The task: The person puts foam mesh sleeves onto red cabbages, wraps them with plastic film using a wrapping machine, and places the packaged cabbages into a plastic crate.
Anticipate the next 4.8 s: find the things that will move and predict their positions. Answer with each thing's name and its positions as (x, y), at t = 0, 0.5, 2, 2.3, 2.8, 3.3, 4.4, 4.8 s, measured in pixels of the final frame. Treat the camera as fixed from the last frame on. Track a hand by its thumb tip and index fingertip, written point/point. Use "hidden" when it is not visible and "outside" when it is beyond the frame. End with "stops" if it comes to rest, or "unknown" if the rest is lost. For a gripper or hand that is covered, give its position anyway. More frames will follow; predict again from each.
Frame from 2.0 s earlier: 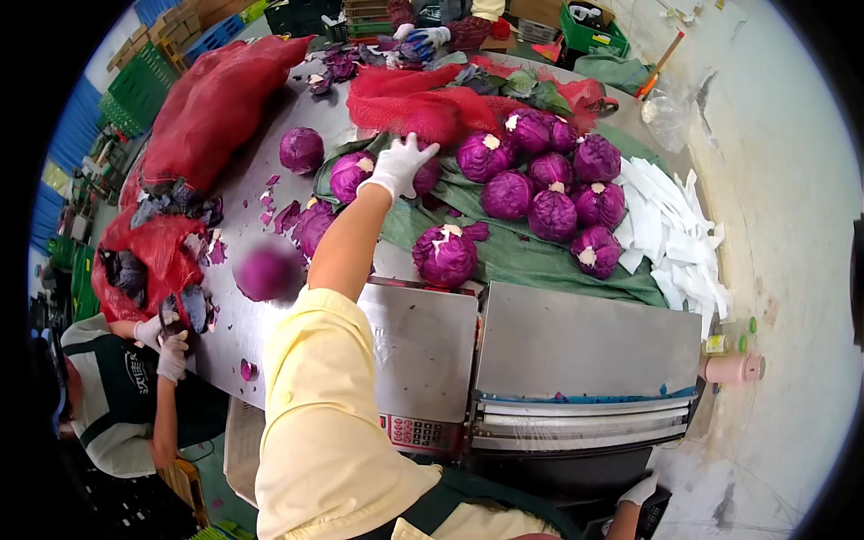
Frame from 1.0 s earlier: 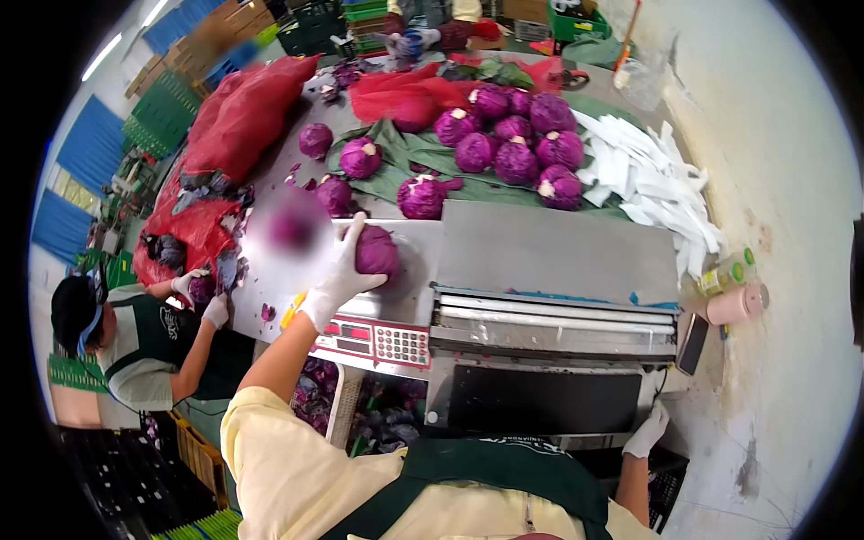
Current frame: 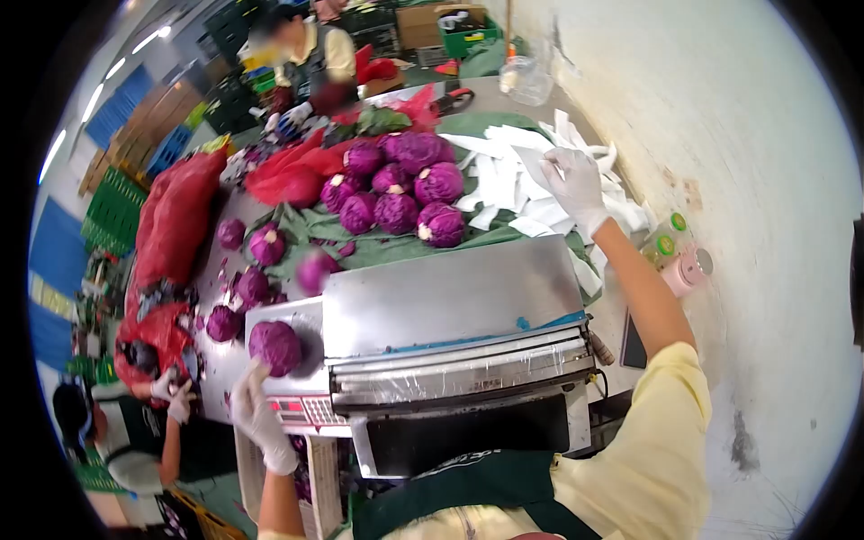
red cabbage: (275, 347) (275, 347) (278, 416) (297, 463) (444, 478) (456, 302) (442, 312) (442, 312)
white foam mesh sleeve: (537, 170) (476, 455) (278, 429) (297, 488) (441, 485) (456, 306) (441, 313) (441, 313)
left hand: (255, 376)/(255, 366) (382, 379)/(385, 370) (252, 396)/(276, 388) (262, 427)/(302, 426) (327, 472)/(301, 422) (429, 265)/(441, 260) (402, 307)/(403, 294) (348, 385)/(371, 366)
right hand: (542, 166)/(546, 164) (407, 381)/(391, 357) (261, 374)/(263, 384) (293, 499)/(316, 501) (463, 435)/(428, 441) (484, 259)/(469, 257) (495, 313)/(489, 296) (582, 354)/(560, 340)

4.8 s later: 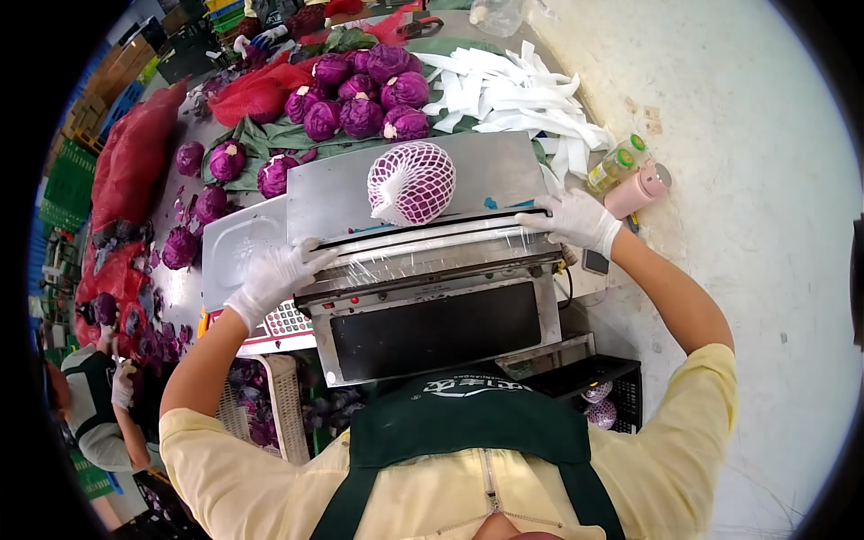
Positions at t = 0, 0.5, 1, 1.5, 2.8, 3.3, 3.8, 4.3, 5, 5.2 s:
red cabbage: (412, 184) (412, 184) (422, 178) (460, 333) (473, 430) (461, 450) (598, 452) hidden hidden hidden
red cabbage: (180, 248) (180, 248) (180, 248) (180, 248) (180, 248) (180, 248) hidden hidden (181, 273) (187, 265)
white foam mesh sleeve: (412, 185) (412, 185) (420, 177) (460, 333) (473, 429) (460, 450) (598, 452) hidden hidden hidden
clear plastic film sheet: (432, 256) (409, 233) (418, 178) (453, 314) (466, 428) (468, 455) (602, 453) hidden hidden hidden
left hand: (312, 270)/(337, 246) (288, 239)/(303, 245) (390, 171)/(391, 157) (427, 312)/(453, 329) (465, 397)/(482, 403) (455, 425)/(470, 410) (555, 427)/(546, 422) (552, 428)/(553, 416) (186, 282)/(155, 284) (188, 269)/(164, 264)
right hand: (551, 234)/(528, 218) (525, 196)/(525, 197) (445, 188)/(423, 134) (494, 351)/(468, 314) (458, 376)/(439, 368) (517, 422)/(489, 415) (619, 461)/(613, 446) (624, 424)/(633, 421) (566, 309)/(567, 301) (575, 310)/(573, 304)

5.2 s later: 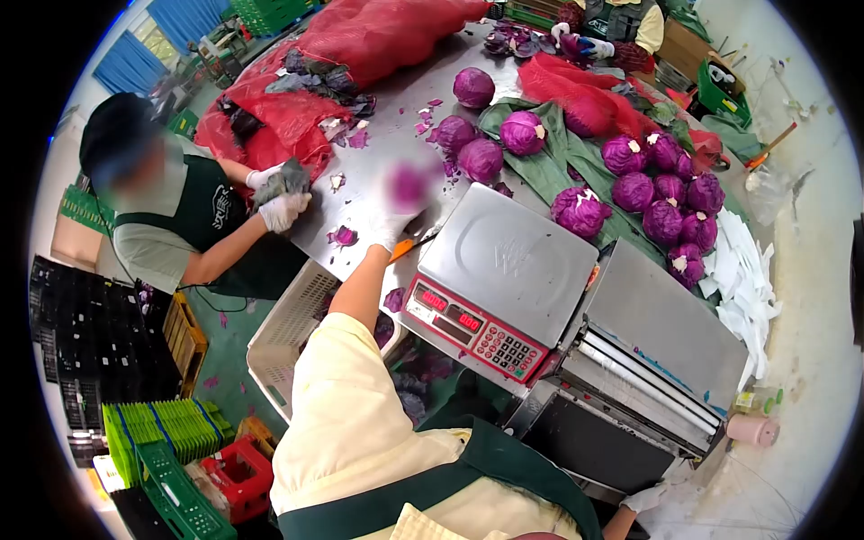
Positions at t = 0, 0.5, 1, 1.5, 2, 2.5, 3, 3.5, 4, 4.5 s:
red cabbage: (406, 186) (494, 235) (529, 265) (525, 260) (519, 254) (519, 254) (519, 254) (510, 279) (480, 413) (643, 440)
white foam mesh sleeve: hidden hidden hidden hidden (700, 451) (618, 501) (541, 329) (508, 268) (483, 400) (647, 435)
left hand: (426, 206)/(397, 172) (487, 270)/(500, 216) (531, 309)/(556, 247) (517, 324)/(527, 282) (715, 434)/(727, 400) (629, 413)/(626, 407) (495, 278)/(489, 274) (489, 259)/(487, 262) (466, 325)/(502, 334) (641, 396)/(644, 370)
right hand: (667, 483)/(666, 477) (664, 480)/(664, 476) (725, 454)/(729, 448) (746, 330)/(747, 331) (713, 417)/(715, 414) (641, 425)/(640, 394) (576, 330)/(566, 318) (542, 243)/(524, 233) (540, 366)/(521, 376) (703, 430)/(697, 386)

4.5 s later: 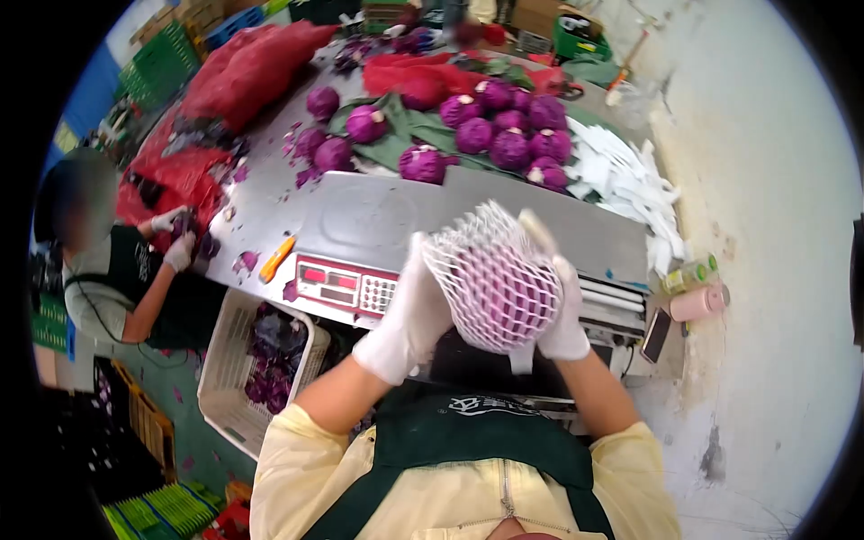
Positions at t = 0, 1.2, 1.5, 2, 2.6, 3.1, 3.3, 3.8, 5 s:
red cabbage: (499, 294) (577, 236) (577, 236) (577, 236) (586, 275) (552, 365) (554, 361) (526, 413) (597, 481)
white foam mesh sleeve: (494, 283) (581, 240) (581, 240) (581, 240) (590, 273) (553, 362) (555, 360) (527, 413) (598, 481)
clear plastic film sheet: hidden hidden (562, 294) (618, 266) (591, 274) (551, 350) (556, 360) (530, 413) (603, 483)
left hand: (459, 244)/(466, 231) (553, 215)/(550, 187) (467, 268)/(496, 259) (537, 237)/(544, 226) (597, 253)/(577, 244) (515, 383)/(508, 364) (502, 365)/(501, 372) (497, 403)/(501, 407) (608, 472)/(600, 458)
right hand: (556, 256)/(526, 222) (620, 232)/(618, 224) (641, 316)/(633, 299) (685, 264)/(683, 265) (620, 292)/(596, 258) (598, 375)/(574, 376) (601, 386)/(590, 386) (558, 416)/(555, 417) (616, 493)/(608, 469)

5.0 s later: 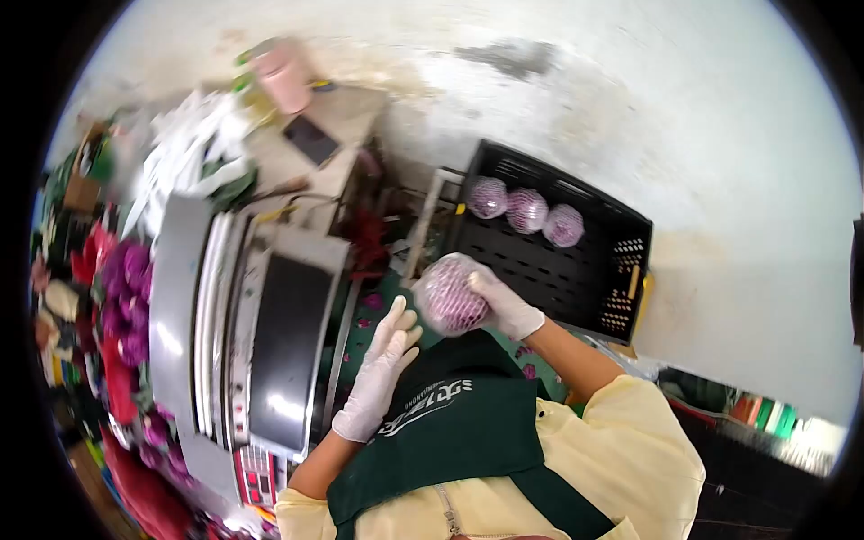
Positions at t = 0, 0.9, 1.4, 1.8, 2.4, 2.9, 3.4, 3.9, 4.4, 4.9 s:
red cabbage: (165, 400) (165, 400) (165, 400) (162, 399) (160, 444) (189, 452) stops
white foam mesh sleeve: hidden hidden hidden hidden hidden hidden hidden hidden (179, 148) (111, 350)
left hand: (395, 332)/(397, 306) (349, 357)/(357, 330) (194, 494)/(188, 487) (165, 392)/(148, 404) (154, 448)/(150, 448) (182, 451)/(173, 460) (202, 491)/(202, 493) (244, 498)/(243, 497) (248, 496)/(248, 490) (217, 474)/(215, 475)
right hand: (471, 285)/(444, 268) (421, 232)/(420, 209) (328, 223)/(334, 218) (331, 225)/(336, 228) (337, 221)/(341, 222) (327, 228)/(333, 226) (256, 157)/(258, 158) (182, 171)/(174, 174) (144, 140)/(144, 134) (106, 371)/(103, 373)

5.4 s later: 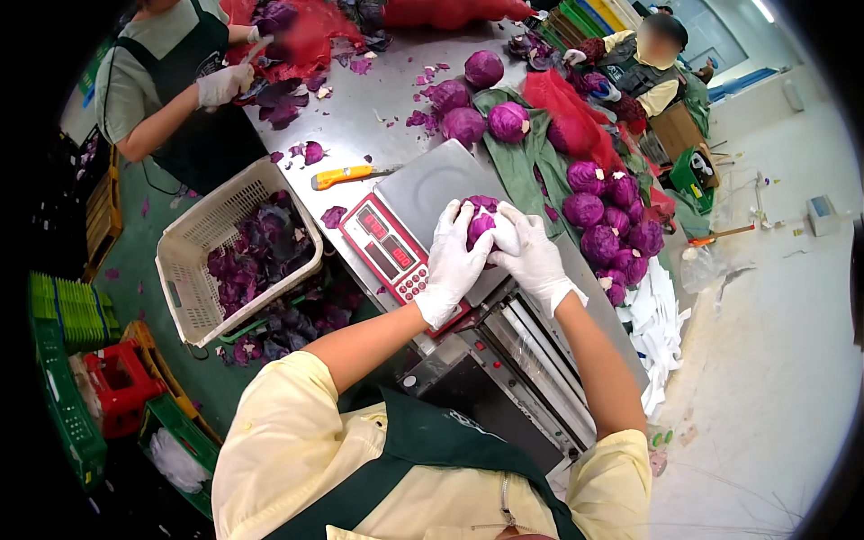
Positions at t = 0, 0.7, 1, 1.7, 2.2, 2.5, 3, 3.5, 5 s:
red cabbage: (483, 227) (466, 234) (475, 236) (484, 235) (491, 227) (499, 222) (506, 223) (496, 219) (501, 231)
white foam mesh sleeve: (510, 239) (486, 245) (495, 248) (510, 245) (545, 271) (552, 270) (552, 272) (548, 278) (561, 272)
left hand: (486, 235)/(465, 204) (460, 237)/(444, 234) (464, 228)/(454, 234) (485, 290)/(487, 282) (448, 286)/(451, 284) (371, 171)/(382, 174) (499, 235)/(509, 195) (517, 243)/(515, 223) (460, 175)/(459, 140)
right hand: (492, 257)/(509, 204) (474, 276)/(490, 205) (487, 277)/(501, 207) (491, 269)/(517, 207) (506, 250)/(519, 196) (519, 240)/(533, 197) (524, 235)/(537, 202) (518, 238)/(529, 203) (532, 236)/(527, 196)

